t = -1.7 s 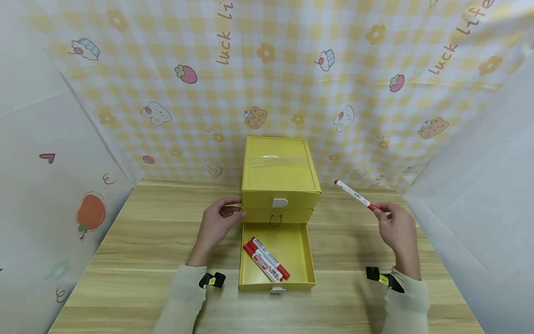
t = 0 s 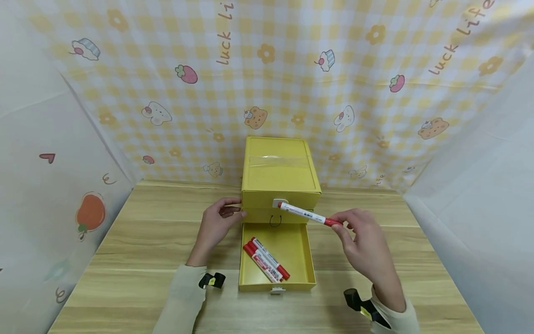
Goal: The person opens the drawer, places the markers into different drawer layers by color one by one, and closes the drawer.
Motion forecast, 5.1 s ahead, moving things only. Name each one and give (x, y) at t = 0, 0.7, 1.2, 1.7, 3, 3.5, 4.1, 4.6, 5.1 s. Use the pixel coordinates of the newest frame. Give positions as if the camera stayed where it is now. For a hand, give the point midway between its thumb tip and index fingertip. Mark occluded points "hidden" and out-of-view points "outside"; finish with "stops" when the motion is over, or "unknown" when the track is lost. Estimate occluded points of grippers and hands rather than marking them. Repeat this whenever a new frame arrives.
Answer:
white marker with red cap: (310, 215) (287, 228) (282, 235) (281, 239) (275, 248) stops
right hand: (328, 225) (304, 234) (298, 240) (294, 244) (287, 263) (285, 266) stops

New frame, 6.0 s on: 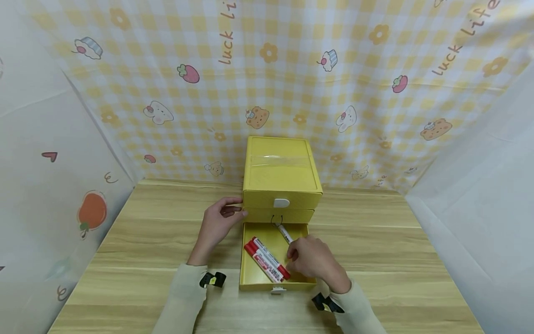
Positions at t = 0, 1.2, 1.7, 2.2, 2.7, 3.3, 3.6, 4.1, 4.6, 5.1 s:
yellow drawer with white handle: (278, 259) (278, 259) (278, 259) (277, 259) (277, 259) (276, 257) (276, 254) (275, 248) (275, 244) (275, 240)
right hand: (287, 267) (288, 277) (285, 297) (282, 295) (282, 293) (281, 291) (281, 286) (281, 275) (282, 266) (282, 257)

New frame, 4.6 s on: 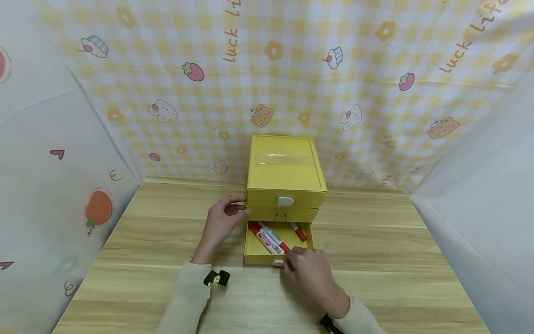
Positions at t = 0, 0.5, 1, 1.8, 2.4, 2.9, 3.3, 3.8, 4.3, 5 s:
yellow drawer with white handle: (279, 243) (279, 238) (279, 233) (278, 230) stops
right hand: (286, 265) (285, 256) (284, 243) (285, 235) (284, 234) (283, 233) (283, 232) (283, 231) (296, 236) (307, 230)

